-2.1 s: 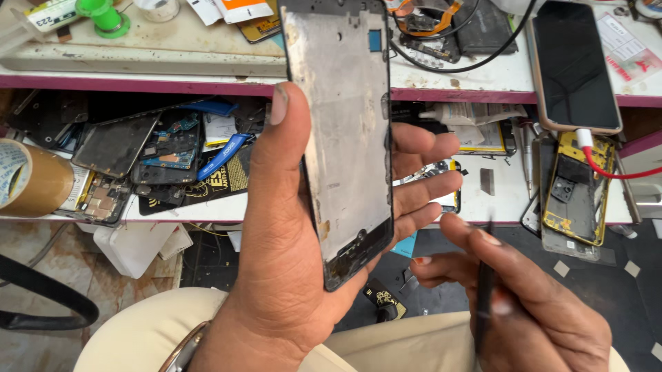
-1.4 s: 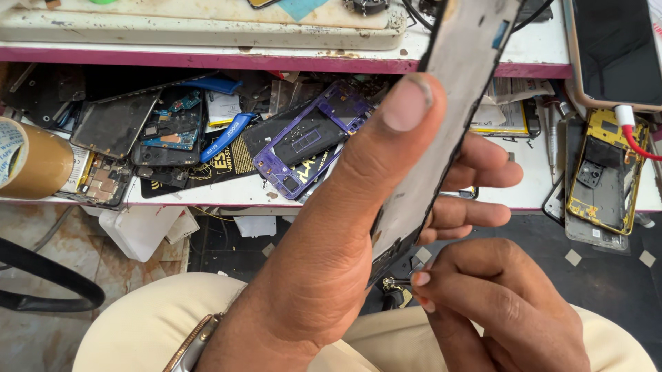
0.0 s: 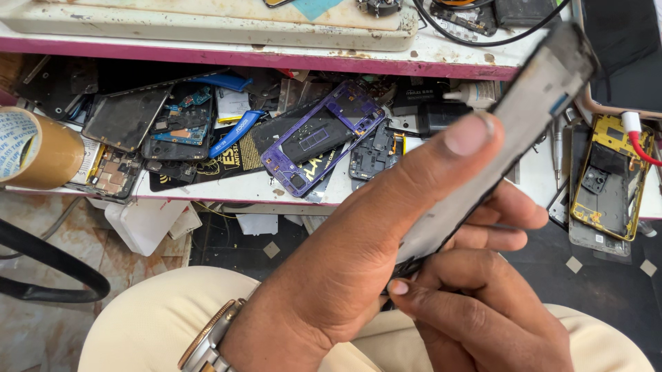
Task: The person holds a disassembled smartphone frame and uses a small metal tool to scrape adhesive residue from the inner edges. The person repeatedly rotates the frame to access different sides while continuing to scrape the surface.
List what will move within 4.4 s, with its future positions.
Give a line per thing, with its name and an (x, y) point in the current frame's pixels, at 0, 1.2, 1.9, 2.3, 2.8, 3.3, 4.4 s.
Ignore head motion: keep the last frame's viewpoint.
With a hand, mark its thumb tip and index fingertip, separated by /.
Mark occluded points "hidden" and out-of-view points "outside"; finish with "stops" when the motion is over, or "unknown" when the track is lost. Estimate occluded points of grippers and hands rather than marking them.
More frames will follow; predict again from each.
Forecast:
black and silver smartphone frame: (494, 155) (480, 134) (447, 146) (454, 150) (447, 148) (434, 148) (425, 125)
left hand: (461, 115)/(518, 207) (448, 92)/(501, 166) (407, 76)/(491, 177) (417, 89)/(493, 199) (407, 86)/(490, 194) (396, 82)/(482, 192) (374, 68)/(471, 149)
right hand: (399, 305)/(401, 299) (419, 288)/(414, 275) (399, 292)/(407, 290) (388, 296)/(396, 290) (390, 291)/(398, 290) (386, 288)/(397, 292) (406, 284)/(420, 264)

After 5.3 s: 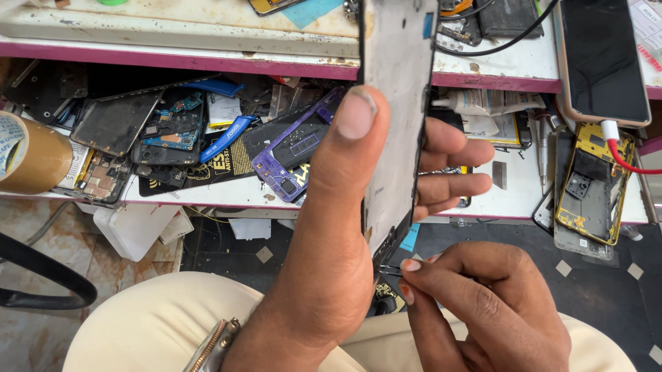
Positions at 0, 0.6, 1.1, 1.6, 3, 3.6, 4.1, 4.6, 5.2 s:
black and silver smartphone frame: (400, 129) (368, 114) (387, 114) (341, 121) (394, 109) (431, 115) (357, 124) (361, 124) (354, 125)
black metal tweezers: (403, 273) (416, 269) (399, 267) (436, 279) (396, 271) (415, 281) (432, 289) (428, 290) (389, 277)
left hand: (351, 69)/(455, 140) (357, 179)/(426, 125) (376, 171)/(441, 131) (266, 143)/(435, 121) (357, 168)/(445, 121) (424, 199)/(455, 144) (260, 85)/(446, 120) (273, 91)/(443, 120) (278, 140)/(436, 114)

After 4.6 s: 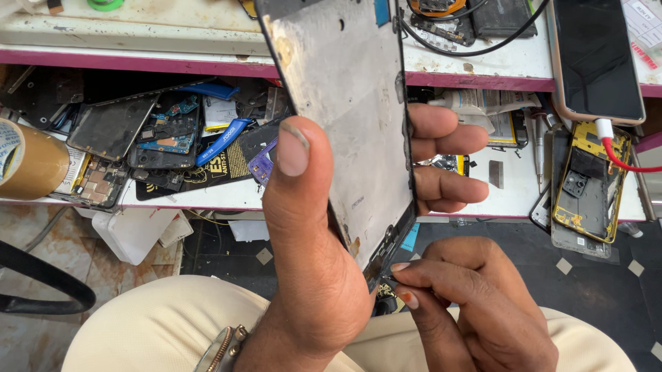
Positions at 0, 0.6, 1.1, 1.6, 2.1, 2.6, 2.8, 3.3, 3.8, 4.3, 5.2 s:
black metal tweezers: (426, 292) (387, 280) (394, 282) (419, 292) (393, 279) (388, 281) (389, 279) (391, 281) (394, 282) (423, 297) (424, 296)
left hand: (266, 99)/(440, 123) (270, 150)/(432, 117) (285, 145)/(438, 119) (280, 145)/(432, 117) (285, 145)/(433, 117) (300, 118)/(429, 124) (311, 106)/(429, 125) (284, 144)/(432, 122) (278, 98)/(434, 127) (264, 88)/(435, 124) (261, 93)/(431, 124)
right hand: (400, 290)/(407, 271) (406, 287)/(409, 279) (403, 279)/(403, 268) (390, 289)/(414, 276) (413, 274)/(407, 267) (389, 286)/(405, 272) (395, 283)/(399, 269) (405, 282)/(402, 268) (394, 290)/(407, 273) (381, 294)/(410, 271) (396, 293)/(410, 272)

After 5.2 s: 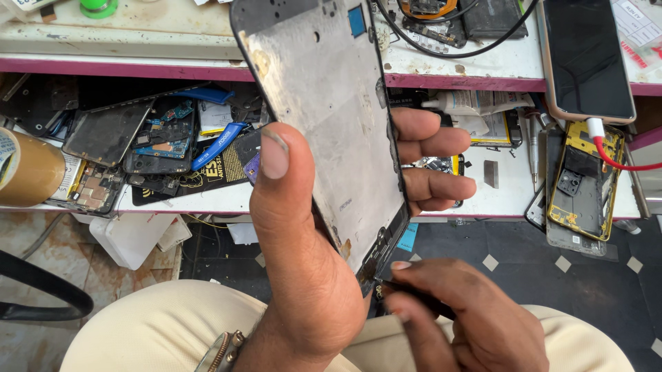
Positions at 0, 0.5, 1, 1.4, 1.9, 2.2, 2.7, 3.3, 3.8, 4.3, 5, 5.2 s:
black and silver smartphone frame: (336, 132) (335, 131) (334, 132) (333, 131) (332, 131) (333, 131) (334, 132) (376, 142) (411, 154) (421, 179) stops
black metal tweezers: (420, 297) (391, 286) (419, 299) (391, 287) (422, 301) (387, 287) (392, 293) (386, 285) hidden hidden hidden hidden
left hand: (246, 101)/(423, 125) (238, 110)/(420, 123) (237, 101)/(420, 121) (231, 105)/(419, 123) (233, 103)/(418, 123) (236, 100)/(420, 121) (246, 109)/(414, 118) (318, 91)/(442, 141) (371, 100)/(458, 166) (393, 130)/(462, 206) (388, 129)/(464, 207) (379, 126)/(466, 210)
right hand: (393, 294)/(406, 273) (389, 291)/(400, 275) (375, 303)/(398, 269) (389, 290)/(397, 278) (379, 295)/(398, 276) (394, 285)/(392, 272) (396, 288)/(400, 276) (404, 292)/(396, 277) (391, 294)/(395, 287) (381, 302)/(384, 297) (368, 304)/(378, 304) (361, 308)/(374, 309)

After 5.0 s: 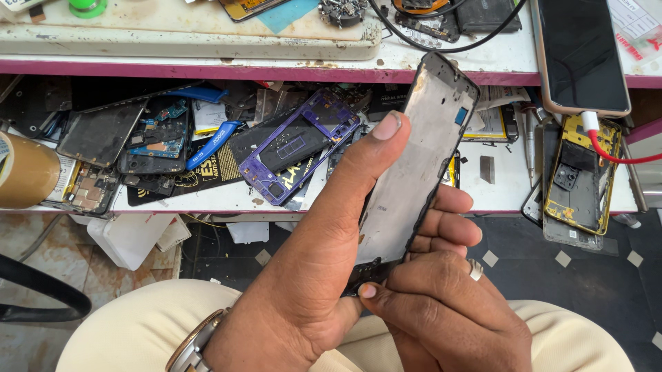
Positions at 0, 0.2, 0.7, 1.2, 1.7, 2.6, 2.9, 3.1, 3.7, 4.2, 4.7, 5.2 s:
black and silver smartphone frame: (412, 176) (408, 175) (398, 168) (339, 141) (287, 141) (282, 141) (284, 141) (287, 139) (282, 140) (285, 138) (325, 156) (271, 154)
black metal tweezers: hidden hidden hidden (369, 289) (367, 289) (375, 286) (405, 298) (380, 285) (391, 307) (413, 267) (479, 223) (407, 258)
left hand: (377, 126)/(457, 204) (369, 123)/(459, 206) (353, 113)/(449, 197) (263, 86)/(409, 132) (196, 175)/(378, 122) (180, 185)/(377, 126) (169, 156)/(376, 130) (174, 161)/(378, 130) (170, 169)/(374, 131) (167, 132)/(379, 127) (238, 115)/(374, 96) (154, 141)/(295, 72)
right hand: (363, 302)/(372, 302) (355, 307)/(368, 308) (362, 304)/(373, 303) (379, 293)/(382, 277) (384, 289)/(380, 280) (390, 283)/(386, 269) (373, 295)/(390, 277) (380, 287)/(388, 277) (367, 304)/(385, 287) (419, 271)/(419, 248) (503, 245)/(515, 241) (451, 242)/(497, 187)

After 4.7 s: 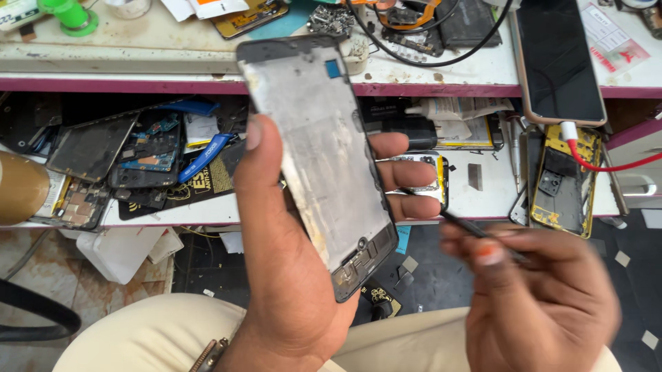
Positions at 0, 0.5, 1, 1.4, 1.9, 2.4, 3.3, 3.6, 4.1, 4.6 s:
black and silver smartphone frame: (321, 165) (268, 164) (269, 167) (275, 158) (264, 162) (293, 169) (278, 182) (296, 187) (311, 191) (310, 196)
black metal tweezers: (471, 228) (402, 264) (398, 281) (403, 291) (397, 261) (398, 274) (356, 294) (368, 288) (369, 294) (369, 300)
small flat metal blade: (475, 177) (475, 177) (475, 206) (475, 213) (444, 254) hidden hidden (365, 323) (360, 319) (351, 335)
left hand: (236, 127)/(368, 107) (152, 153)/(290, 84) (155, 141)/(280, 77) (155, 141)/(325, 112) (158, 140)/(288, 85) (186, 151)/(324, 101) (170, 165)/(280, 112) (198, 161)/(297, 120) (216, 152)/(324, 130) (218, 158)/(316, 133)
right hand: (494, 250)/(506, 245) (444, 247)/(488, 192) (467, 217)/(479, 212) (471, 215)/(485, 219) (464, 250)/(456, 242) (484, 296)/(458, 295) (435, 324)/(431, 289) (401, 326)/(405, 296) (391, 321)/(398, 295) (396, 338)/(398, 315)

